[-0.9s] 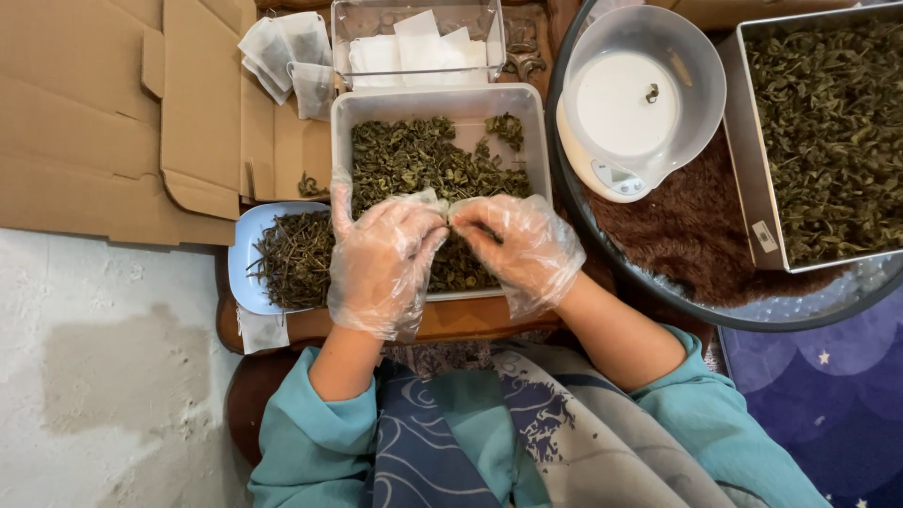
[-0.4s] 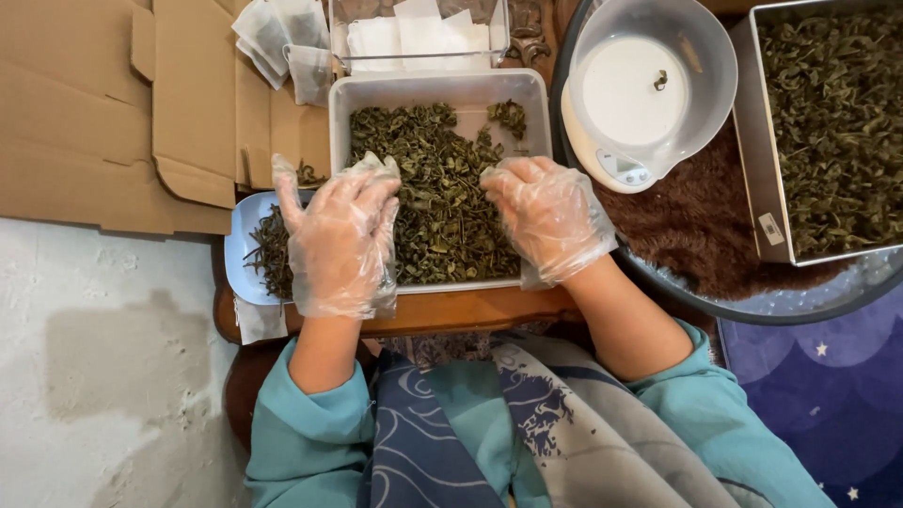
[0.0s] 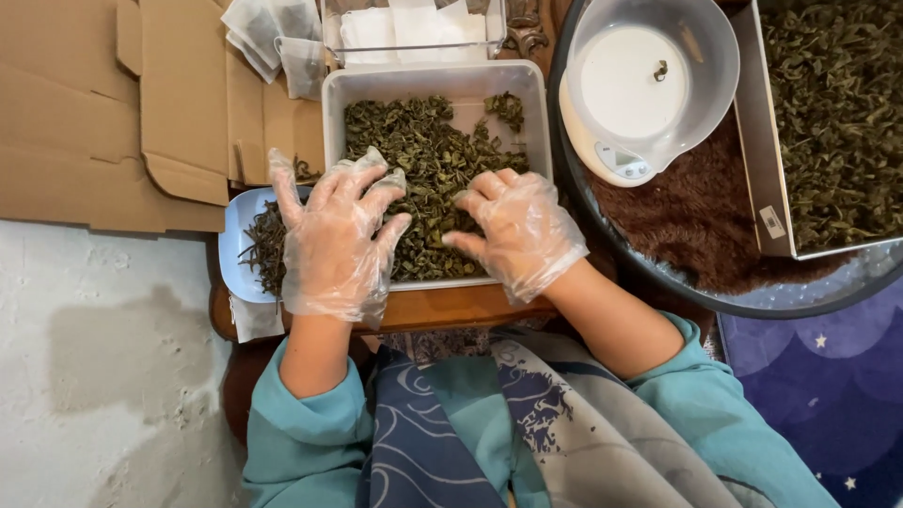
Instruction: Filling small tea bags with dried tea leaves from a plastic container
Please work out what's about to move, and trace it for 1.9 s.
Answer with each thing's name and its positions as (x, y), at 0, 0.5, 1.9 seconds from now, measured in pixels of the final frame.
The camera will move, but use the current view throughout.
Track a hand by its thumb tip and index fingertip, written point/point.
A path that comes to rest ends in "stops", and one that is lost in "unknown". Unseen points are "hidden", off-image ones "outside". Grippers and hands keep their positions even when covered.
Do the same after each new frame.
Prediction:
pinch of dried tea leaves: (457, 220) (469, 187) (454, 203)
left hand: (405, 215)/(396, 191) (409, 203)/(400, 191) (448, 211)/(437, 197)
right hand: (444, 237)/(468, 206) (474, 189)/(474, 179) (462, 209)/(457, 198)

